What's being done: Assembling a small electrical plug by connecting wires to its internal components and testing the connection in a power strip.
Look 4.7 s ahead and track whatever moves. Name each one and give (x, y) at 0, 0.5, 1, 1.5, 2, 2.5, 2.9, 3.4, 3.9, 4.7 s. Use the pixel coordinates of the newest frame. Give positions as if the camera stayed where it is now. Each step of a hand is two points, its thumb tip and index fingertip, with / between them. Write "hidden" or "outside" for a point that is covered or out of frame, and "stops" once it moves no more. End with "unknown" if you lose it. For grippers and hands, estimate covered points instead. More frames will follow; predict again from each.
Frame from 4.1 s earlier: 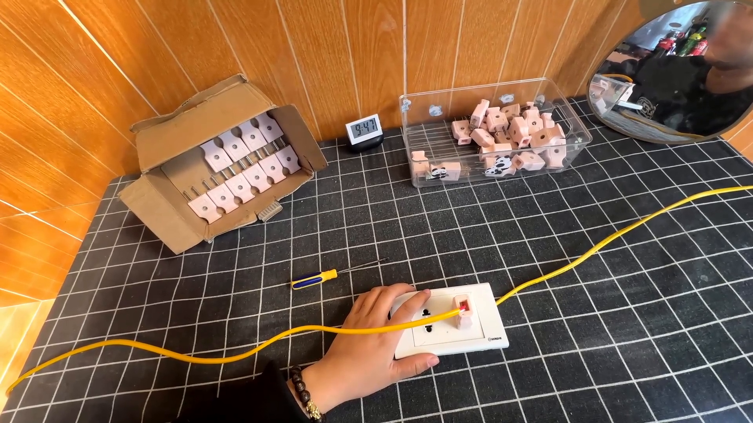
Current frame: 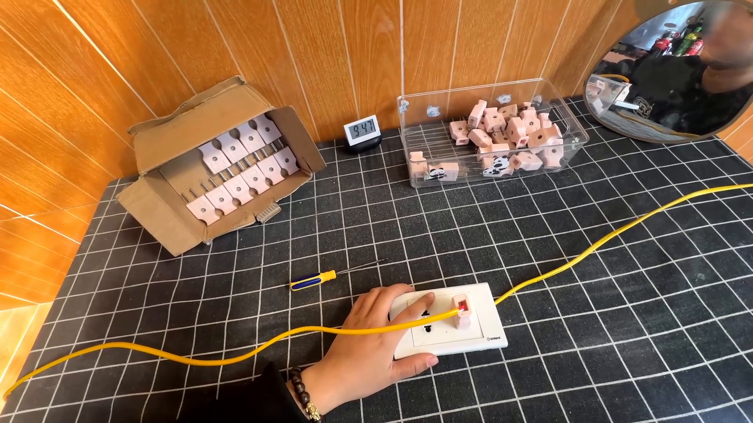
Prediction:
white power strip: (448, 321) (447, 322) (447, 324) (448, 323) (447, 322) (446, 322) (446, 321) (447, 320) (446, 320) (463, 266)
pink plug with yellow cable: (462, 311) (462, 311) (462, 311) (462, 311) (462, 311) (462, 311) (462, 311) (462, 311) (462, 311) (444, 341)
left hand: (434, 359)/(430, 293) (434, 359)/(428, 290) (435, 362)/(427, 295) (434, 363)/(412, 280) (434, 361)/(425, 293) (434, 360)/(422, 284) (435, 359)/(424, 289) (433, 357)/(427, 290) (434, 358)/(429, 294) (448, 395)/(456, 347)

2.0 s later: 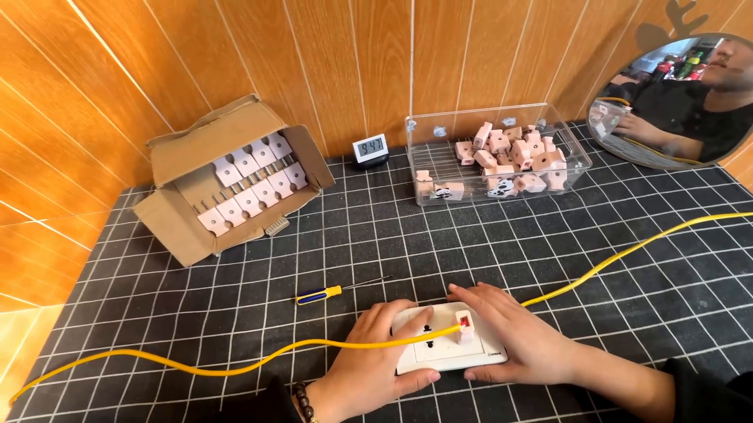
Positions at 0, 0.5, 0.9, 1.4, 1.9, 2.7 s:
white power strip: (449, 337) (449, 337) (448, 336) (449, 335) (448, 335) (466, 282)
pink plug with yellow cable: (465, 325) (465, 325) (465, 325) (465, 325) (465, 325) (448, 356)
left hand: (436, 376)/(428, 307) (436, 374)/(425, 299) (437, 373)/(427, 304) (435, 371)/(431, 305) (436, 372)/(432, 309) (450, 408)/(459, 362)
right hand: (465, 379)/(454, 290) (463, 375)/(448, 298) (465, 376)/(452, 294) (465, 374)/(449, 301) (465, 374)/(448, 297) (475, 325)/(491, 253)

